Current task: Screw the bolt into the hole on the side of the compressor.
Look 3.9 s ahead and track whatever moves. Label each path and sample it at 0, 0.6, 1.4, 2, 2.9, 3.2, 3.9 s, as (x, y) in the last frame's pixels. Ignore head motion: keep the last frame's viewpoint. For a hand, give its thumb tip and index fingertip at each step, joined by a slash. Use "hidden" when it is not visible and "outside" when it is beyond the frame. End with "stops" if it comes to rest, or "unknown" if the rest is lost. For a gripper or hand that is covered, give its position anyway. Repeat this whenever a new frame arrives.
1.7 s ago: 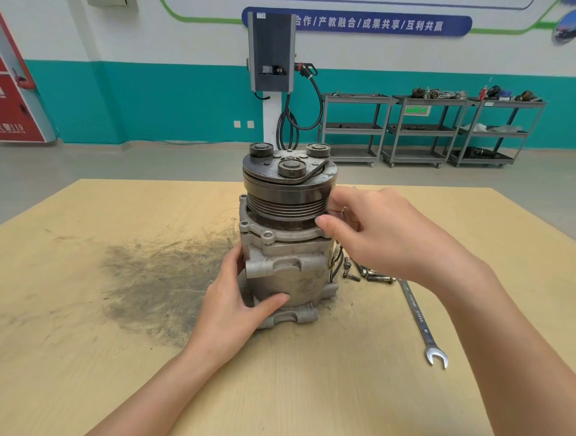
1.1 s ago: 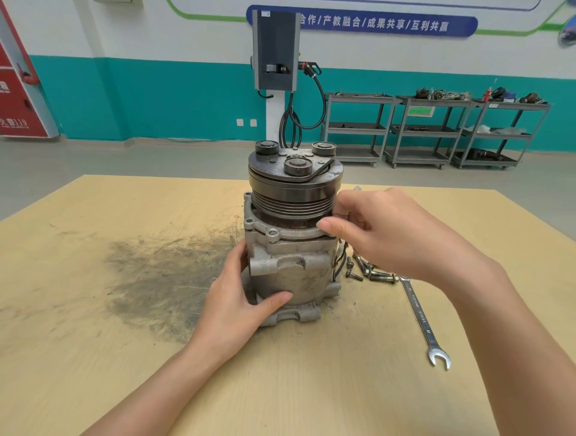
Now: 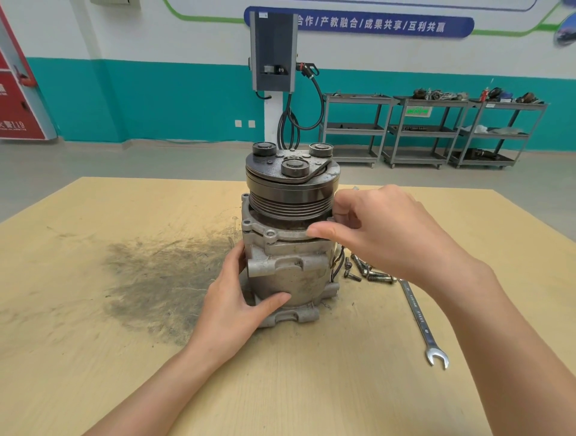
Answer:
right hand: (305, 230)/(349, 231) (309, 226)/(341, 225) (318, 214)/(341, 226) (315, 214)/(336, 224) (299, 222)/(353, 237) (318, 211)/(340, 229) (316, 213)/(343, 230)

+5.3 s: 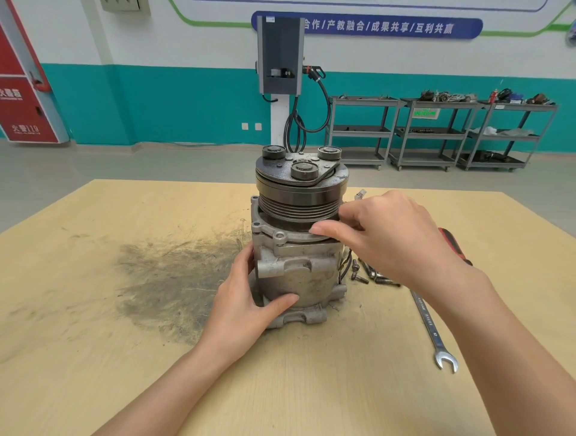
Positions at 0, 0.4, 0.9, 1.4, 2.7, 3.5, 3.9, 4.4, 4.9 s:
left hand: (295, 298)/(258, 241) (295, 299)/(257, 241) (295, 299)/(258, 242) (296, 297)/(264, 242) (296, 297)/(262, 243) (296, 297)/(267, 247) stops
right hand: (311, 227)/(360, 243) (320, 218)/(350, 233) (326, 218)/(343, 231) (319, 219)/(354, 240) (310, 222)/(358, 244) (318, 218)/(351, 236) (317, 218)/(359, 244) (322, 222)/(343, 231) (328, 214)/(357, 243)

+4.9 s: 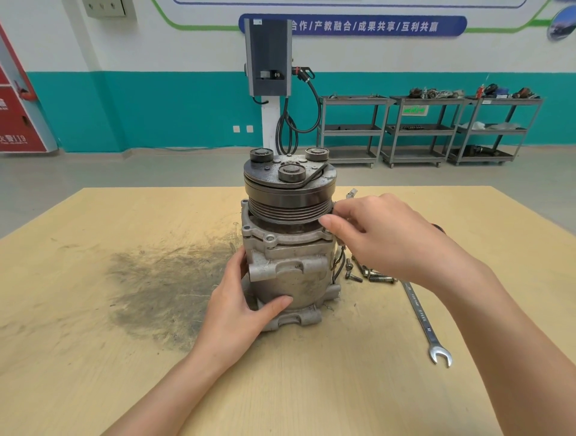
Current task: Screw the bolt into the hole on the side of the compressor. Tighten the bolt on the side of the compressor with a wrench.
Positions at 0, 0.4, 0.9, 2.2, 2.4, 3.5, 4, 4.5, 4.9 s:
silver double open-end wrench: (422, 319) (422, 319) (422, 319) (422, 319) (421, 316) (401, 185) (369, 158) (383, 160) (424, 157)
left hand: (290, 299)/(259, 250) (290, 299)/(257, 249) (289, 299)/(258, 251) (288, 300)/(251, 246) (289, 302)/(252, 243) (289, 300)/(248, 243) stops
right hand: (318, 214)/(347, 242) (308, 215)/(342, 244) (303, 221)/(348, 243) (381, 276)/(392, 282) (412, 271)/(422, 278) (405, 175)/(399, 187) (372, 143)/(370, 184) (387, 168)/(371, 141) (443, 127)/(407, 170)

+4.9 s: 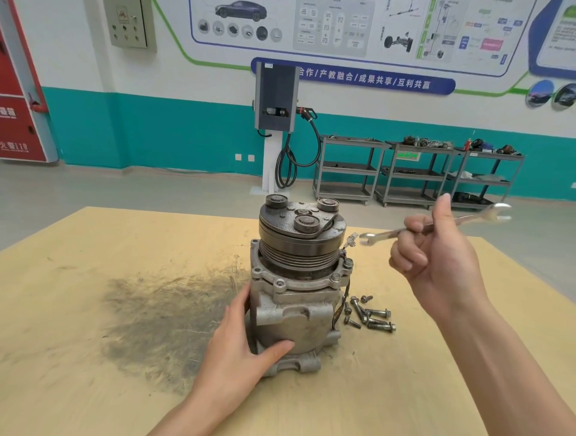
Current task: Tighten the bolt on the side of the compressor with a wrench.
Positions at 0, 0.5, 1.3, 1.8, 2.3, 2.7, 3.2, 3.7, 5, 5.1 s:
silver double open-end wrench: (432, 227) (400, 235) (382, 239) (428, 267) (443, 233) (384, 232) (365, 238) (392, 248) (358, 228) (357, 225)
left hand: (290, 343)/(251, 278) (291, 346)/(252, 279) (303, 353)/(259, 281) (301, 350)/(259, 283) unknown
right hand: (444, 194)/(411, 228) (413, 206)/(383, 233) (384, 210)/(376, 236) (416, 240)/(381, 265) (436, 211)/(399, 241) (385, 213)/(369, 235) (362, 219)/(357, 237) (390, 233)/(373, 249) (351, 213)/(351, 235) (349, 210)/(351, 234)

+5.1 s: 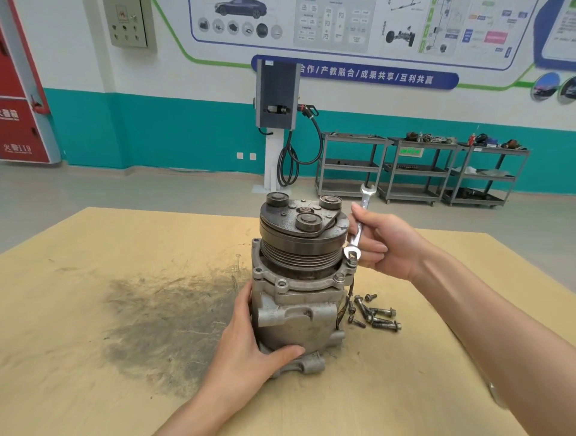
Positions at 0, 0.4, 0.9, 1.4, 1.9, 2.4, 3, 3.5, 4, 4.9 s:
silver double open-end wrench: (360, 223) (377, 236) (445, 245) (372, 230) (425, 285) (400, 229) (407, 235) (411, 217) (364, 224) (393, 226)
right hand: (351, 207)/(354, 232) (373, 219)/(366, 239) (424, 226)/(389, 248) (361, 215)/(358, 239) (383, 254)/(369, 272) (394, 216)/(374, 241) (389, 223)/(367, 250) (400, 205)/(377, 236) (354, 210)/(352, 238) (381, 214)/(366, 240)

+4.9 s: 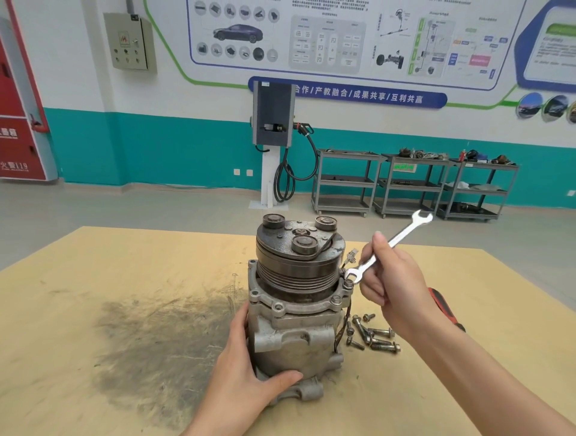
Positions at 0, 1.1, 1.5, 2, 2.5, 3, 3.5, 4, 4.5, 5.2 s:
silver double open-end wrench: (389, 246) (422, 239) (387, 250) (404, 268) (411, 249) (359, 255) (411, 293) (375, 255) (411, 272) (393, 251)
right hand: (376, 234)/(362, 260) (403, 222)/(386, 251) (386, 228)/(376, 249) (403, 245)/(386, 267) (420, 226)/(387, 254) (354, 228)/(350, 252) (390, 259)/(372, 290) (377, 231)/(367, 255) (406, 247)/(384, 275) (397, 224)/(378, 257)

